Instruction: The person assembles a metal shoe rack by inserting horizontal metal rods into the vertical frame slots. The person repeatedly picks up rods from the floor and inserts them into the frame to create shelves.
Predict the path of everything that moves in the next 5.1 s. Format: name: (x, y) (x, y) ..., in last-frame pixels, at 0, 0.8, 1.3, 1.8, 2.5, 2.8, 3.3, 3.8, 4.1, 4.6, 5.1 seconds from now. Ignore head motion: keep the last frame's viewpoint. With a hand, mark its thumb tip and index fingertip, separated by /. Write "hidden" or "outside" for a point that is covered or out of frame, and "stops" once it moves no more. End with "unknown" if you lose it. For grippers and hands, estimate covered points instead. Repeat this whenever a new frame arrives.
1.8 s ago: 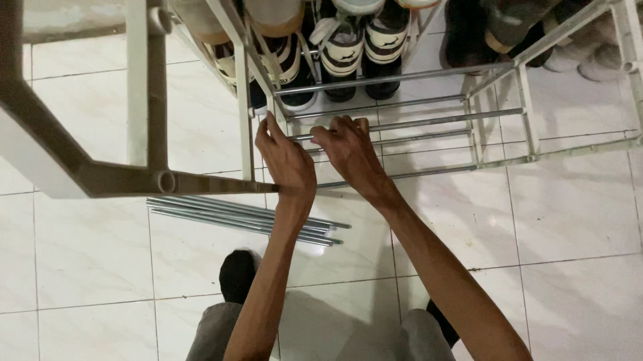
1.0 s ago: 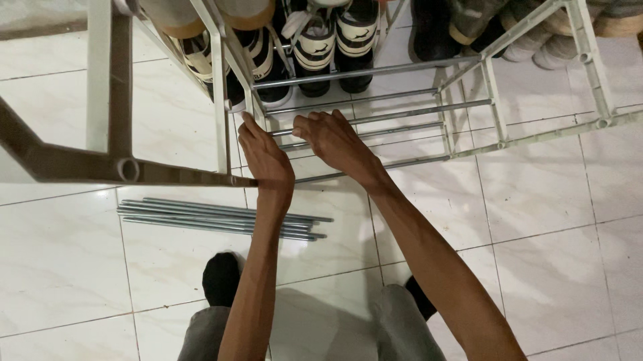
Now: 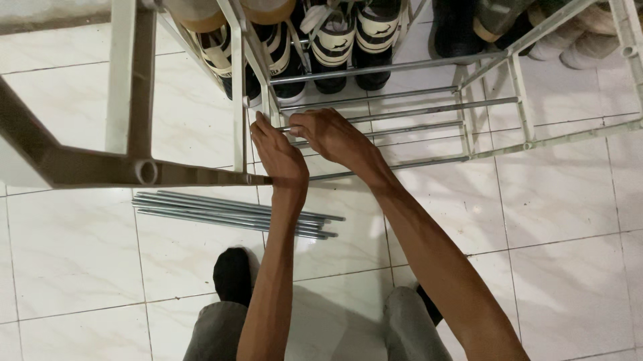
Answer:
left hand: (283, 147)/(260, 112) (315, 185)/(309, 166) (260, 156)/(255, 146) (280, 150)/(269, 120) (275, 145)/(265, 115) (275, 144)/(267, 115) (275, 144)/(264, 114) (272, 144)/(264, 118) (275, 147)/(266, 120) (276, 147)/(265, 120) (271, 143)/(261, 116)
right hand: (292, 130)/(299, 127) (300, 136)/(295, 110) (290, 137)/(286, 114) (284, 131)/(283, 120) (285, 128)/(292, 130) (284, 130)/(299, 132) (285, 126)/(285, 116) (278, 130)/(278, 126) (282, 131)/(286, 129) (282, 128)/(285, 127) (269, 134)/(284, 131)

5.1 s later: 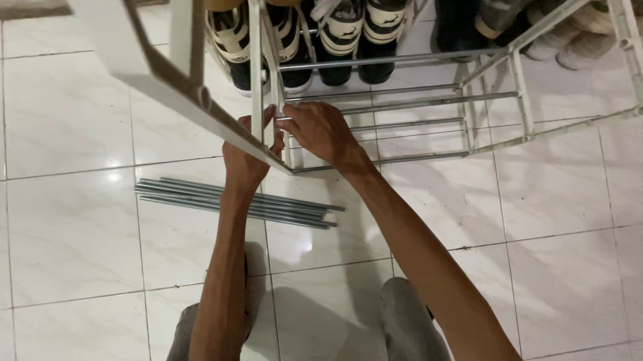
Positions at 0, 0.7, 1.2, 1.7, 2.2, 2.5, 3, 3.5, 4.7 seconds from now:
left hand: (280, 133)/(271, 105) (282, 135)/(272, 106) (282, 137)/(274, 112) (283, 136)/(274, 106) (286, 137)/(276, 110) (285, 136)/(275, 109) (287, 136)/(277, 108) (265, 140)/(257, 125) (286, 148)/(266, 116)
right hand: (278, 124)/(292, 122) (280, 122)/(299, 127) (289, 118)/(295, 121) (289, 115)/(302, 124) (291, 124)/(288, 116) (292, 124)/(291, 119) (287, 119)/(288, 114) (338, 103)/(337, 97) (311, 124)/(316, 113)

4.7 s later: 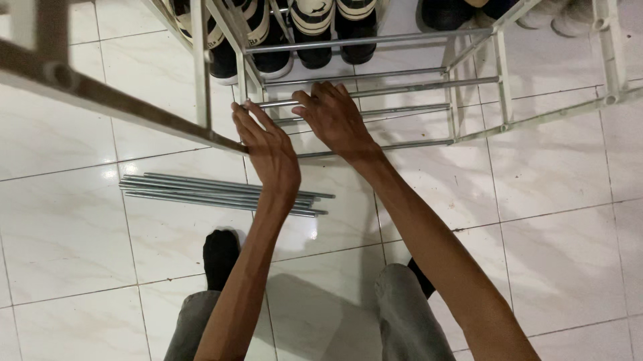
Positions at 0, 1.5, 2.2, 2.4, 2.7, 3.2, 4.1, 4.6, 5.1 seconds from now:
left hand: (272, 137)/(248, 105) (254, 147)/(244, 107) (253, 143)/(244, 105) (255, 146)/(245, 106) (254, 142)/(245, 105) (255, 143)/(247, 106) (257, 144)/(249, 105) (259, 133)/(248, 104) (263, 140)/(252, 105)
right hand: (294, 112)/(299, 101) (263, 116)/(268, 102) (259, 108)/(270, 107) (259, 107)/(266, 102) (262, 107)/(269, 102) (263, 101)/(274, 100) (263, 104)/(273, 100) (260, 106)/(274, 107) (270, 107)/(284, 102)

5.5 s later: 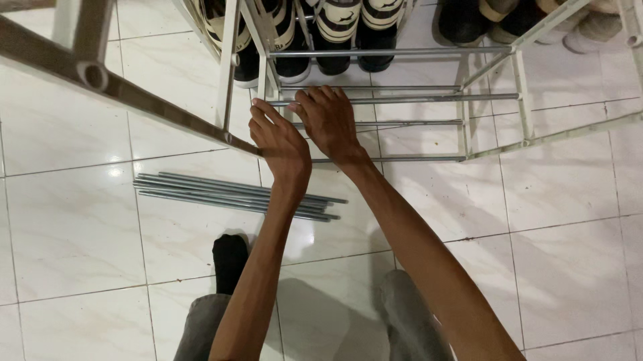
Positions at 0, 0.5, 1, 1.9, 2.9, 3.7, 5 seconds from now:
silver metal rod: hidden hidden hidden hidden hidden (248, 186) (369, 164)
left hand: (286, 120)/(257, 100) (286, 133)/(260, 100) (283, 108)/(245, 90) (285, 103)/(254, 101) (304, 102)/(282, 79) (306, 204)/(309, 196) (356, 170)/(357, 162)
right hand: (290, 103)/(300, 103) (292, 105)/(311, 108) (453, 76)/(478, 65) (457, 100)/(504, 92) (450, 105)/(474, 85) (334, 203)/(328, 197) (410, 162)/(403, 153)

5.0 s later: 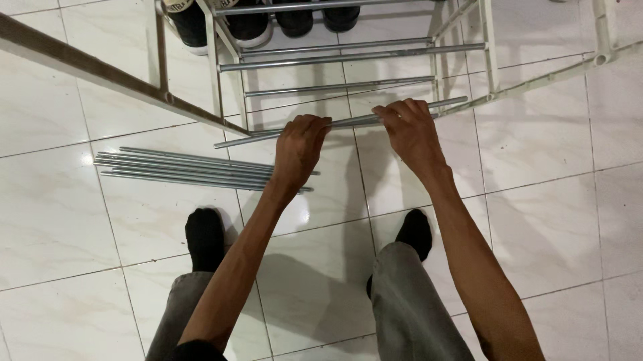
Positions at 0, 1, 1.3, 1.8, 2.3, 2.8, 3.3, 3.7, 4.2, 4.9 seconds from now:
silver metal rod: (342, 122) (353, 110) (358, 109) (360, 112) (357, 106) (363, 110) (373, 108) (362, 106) (357, 111) (357, 109)
left hand: (328, 128)/(328, 120) (392, 112)/(398, 98) (393, 106)/(405, 98) (398, 107)/(408, 97) (405, 99)/(407, 96) (405, 106)/(406, 95) (295, 97)/(298, 92) (253, 124)/(246, 120) (241, 123)/(230, 110) (242, 123)/(232, 110)
right hand: (385, 119)/(378, 110) (416, 107)/(413, 96) (442, 105)/(447, 95) (476, 103)/(483, 84) (472, 102)/(482, 83) (423, 108)/(448, 86) (309, 123)/(307, 109) (278, 124)/(270, 113) (272, 123)/(263, 110) (263, 121)/(268, 116)

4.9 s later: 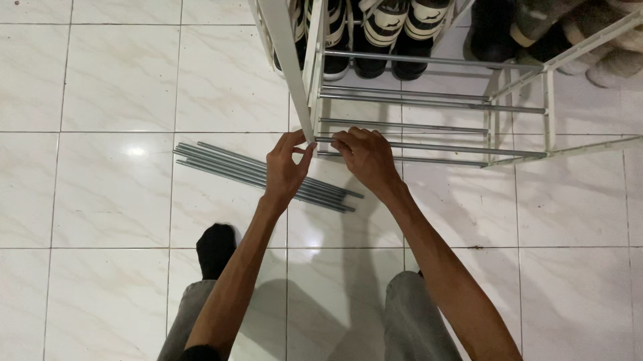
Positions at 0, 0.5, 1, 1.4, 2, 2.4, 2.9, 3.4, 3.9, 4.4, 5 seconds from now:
left hand: (314, 144)/(309, 131) (316, 143)/(309, 134) (318, 144)/(312, 139) (314, 144)/(312, 136) (309, 139)/(308, 133) (323, 142)/(308, 120) (316, 147)/(299, 118) (322, 139)/(306, 122) (324, 138)/(302, 120) (325, 139)/(306, 125) (323, 136)/(306, 126)
right hand: (333, 145)/(337, 141) (334, 143)/(336, 138) (333, 142)/(339, 146) (332, 144)/(340, 144) (329, 142)/(333, 139) (427, 139)/(438, 134) (512, 147)/(558, 142) (502, 146)/(562, 142) (503, 143)/(560, 138) (499, 143)/(555, 138) (498, 143)/(554, 142)

